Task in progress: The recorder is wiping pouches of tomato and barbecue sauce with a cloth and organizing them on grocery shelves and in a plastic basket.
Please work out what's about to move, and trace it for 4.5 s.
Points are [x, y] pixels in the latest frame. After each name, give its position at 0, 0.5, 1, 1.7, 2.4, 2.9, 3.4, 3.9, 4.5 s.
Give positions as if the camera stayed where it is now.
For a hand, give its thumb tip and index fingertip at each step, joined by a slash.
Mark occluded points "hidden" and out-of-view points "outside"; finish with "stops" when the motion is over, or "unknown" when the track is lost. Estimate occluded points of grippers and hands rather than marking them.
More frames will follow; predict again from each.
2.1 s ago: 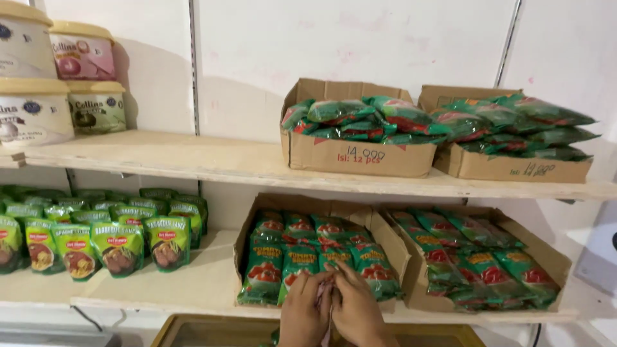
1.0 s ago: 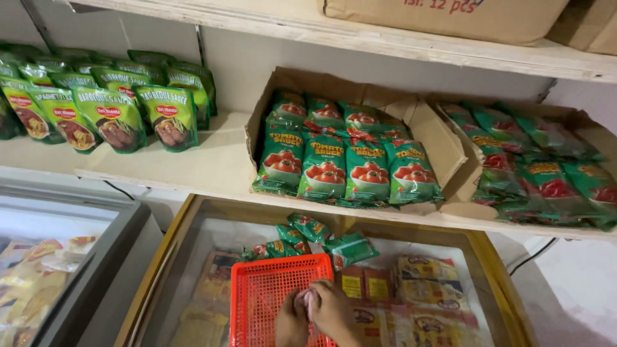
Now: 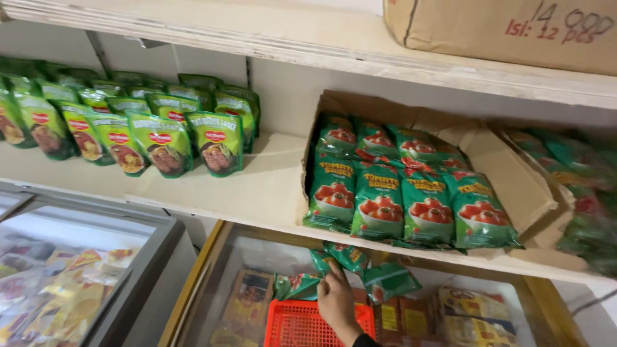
pink cloth: [342, 344] [350, 340] outside [321, 335] outside [316, 336] [353, 332] [340, 344] [338, 343]
green tomato sauce pouch: [312, 299] [315, 329] outside outside outside outside outside outside outside
right hand: [321, 283]/[325, 285] outside outside [337, 345]/[332, 326] [354, 330]/[333, 330] [352, 345]/outside [364, 336]/outside [348, 346]/outside outside

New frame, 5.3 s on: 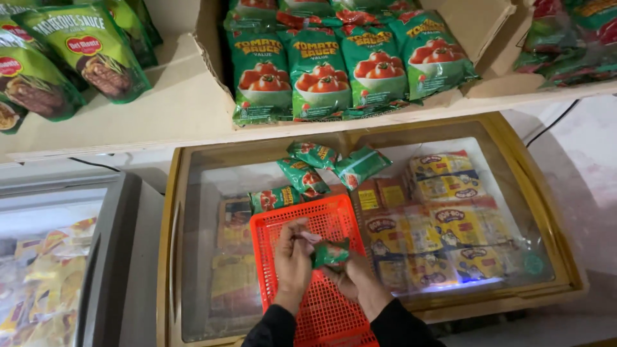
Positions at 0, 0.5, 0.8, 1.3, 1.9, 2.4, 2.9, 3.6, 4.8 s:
pink cloth: [308, 238] [301, 250] [295, 237] [285, 213] [270, 180] [277, 125] [311, 36] [349, 18] [356, 36]
green tomato sauce pouch: [331, 255] [322, 274] [326, 270] [319, 277] [313, 224] [341, 173] [378, 61] outside outside
left hand: [310, 243]/[317, 230] [307, 238]/[308, 249] [307, 241]/[311, 236] [296, 239]/[304, 236] [286, 175]/[293, 168] [293, 109]/[306, 135] [310, 24]/[330, 26] [364, 26]/[341, 20] [369, 49]/[346, 34]
right hand: [335, 252]/[331, 254] [323, 259]/[323, 279] [320, 267]/[318, 262] [314, 266]/[311, 270] [314, 211]/[311, 208] [343, 145]/[328, 151] [390, 36]/[370, 40] outside outside

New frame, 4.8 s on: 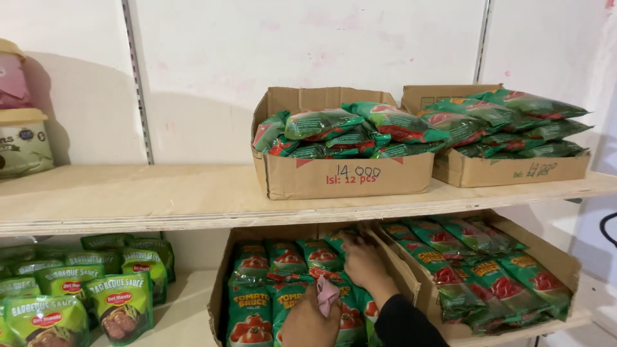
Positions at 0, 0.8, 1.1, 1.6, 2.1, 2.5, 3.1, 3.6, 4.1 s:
pink cloth: [326, 293] [327, 295] [328, 295] outside outside outside outside outside outside
green tomato sauce pouch: [344, 246] [355, 250] [355, 249] [356, 264] stops
left hand: [336, 304]/[319, 290] [335, 307]/[322, 299] [334, 309]/[324, 295] outside/[321, 336] outside outside outside outside outside
right hand: [348, 256]/[344, 233] [327, 267]/[338, 252] [328, 273]/[337, 255] [323, 342]/[323, 306] outside outside outside outside outside

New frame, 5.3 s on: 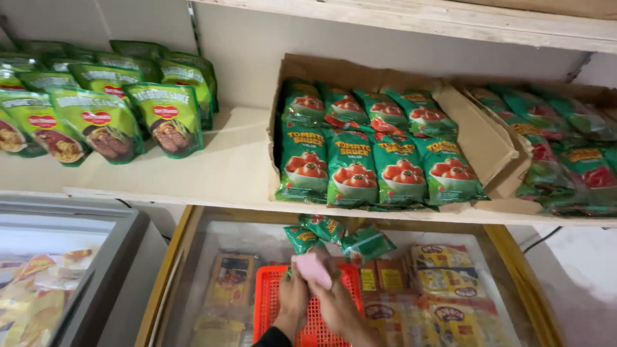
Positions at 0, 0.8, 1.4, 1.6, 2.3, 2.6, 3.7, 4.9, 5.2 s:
pink cloth: [312, 268] [326, 266] [336, 264] [317, 270] [321, 304] [322, 316] [334, 263] hidden hidden
green tomato sauce pouch: [294, 273] [324, 299] [323, 302] [323, 303] [325, 294] [329, 298] [344, 248] [304, 136] [302, 136]
left hand: [295, 260]/[310, 270] [312, 271]/[312, 268] [333, 288]/[339, 280] [306, 263]/[305, 263] [323, 281]/[331, 286] [317, 282]/[328, 286] [331, 232]/[332, 224] [305, 174]/[289, 144] [307, 174]/[296, 144]
right hand: [315, 276]/[311, 262] [328, 282]/[314, 273] [336, 278]/[324, 279] [329, 281]/[324, 278] [330, 283]/[328, 278] [329, 288]/[333, 299] [342, 239]/[348, 238] [312, 122]/[321, 125] [314, 126]/[332, 124]

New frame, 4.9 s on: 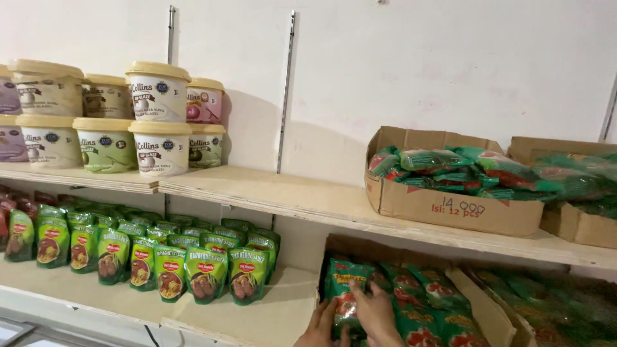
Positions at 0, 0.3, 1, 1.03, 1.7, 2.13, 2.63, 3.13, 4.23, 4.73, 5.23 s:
green tomato sauce pouch: [349, 294] [347, 294] [362, 305] [363, 306] [367, 304] stops
left hand: [346, 330]/[335, 301] [348, 331]/[340, 302] [355, 328]/[356, 319] [354, 329]/[356, 320] [345, 325]/[349, 309] [348, 320]/[348, 310] outside/[358, 337] outside outside outside outside
right hand: [354, 284]/[361, 288] [355, 288]/[369, 288] [359, 303]/[359, 285] [359, 301]/[361, 284] [358, 302]/[363, 290] [358, 312]/[366, 297] outside/[364, 325] outside outside outside outside

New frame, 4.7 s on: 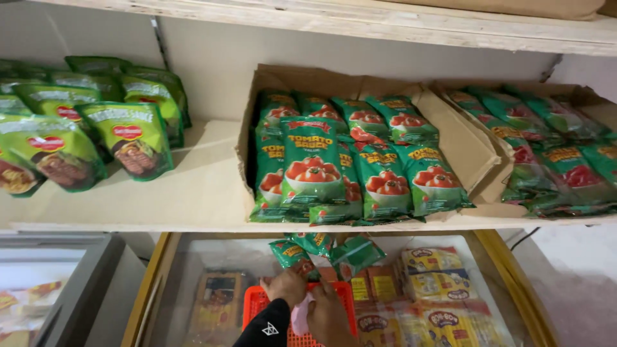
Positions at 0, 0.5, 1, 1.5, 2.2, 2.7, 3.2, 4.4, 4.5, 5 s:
pink cloth: [302, 314] [303, 311] [310, 263] [317, 271] [339, 283] [338, 278] [337, 271] hidden hidden hidden
green tomato sauce pouch: [292, 257] [293, 259] [299, 296] [304, 309] [321, 323] [286, 302] [326, 331] [324, 309] [311, 294] [312, 304]
left hand: [305, 273]/[306, 266] [285, 258]/[286, 258] [288, 279]/[293, 274] [304, 284]/[318, 281] [307, 297]/[320, 309] [273, 282]/[279, 281] [313, 301]/[324, 304] [293, 294]/[303, 282] [282, 287]/[295, 278] [296, 299]/[304, 297]
right hand: [315, 304]/[312, 295] [317, 307]/[316, 295] [313, 271]/[302, 266] [322, 268]/[317, 263] [334, 284]/[327, 281] [302, 309]/[296, 308] [336, 271]/[332, 272] [342, 286]/[337, 296] [335, 284]/[322, 286] [327, 289]/[322, 278]

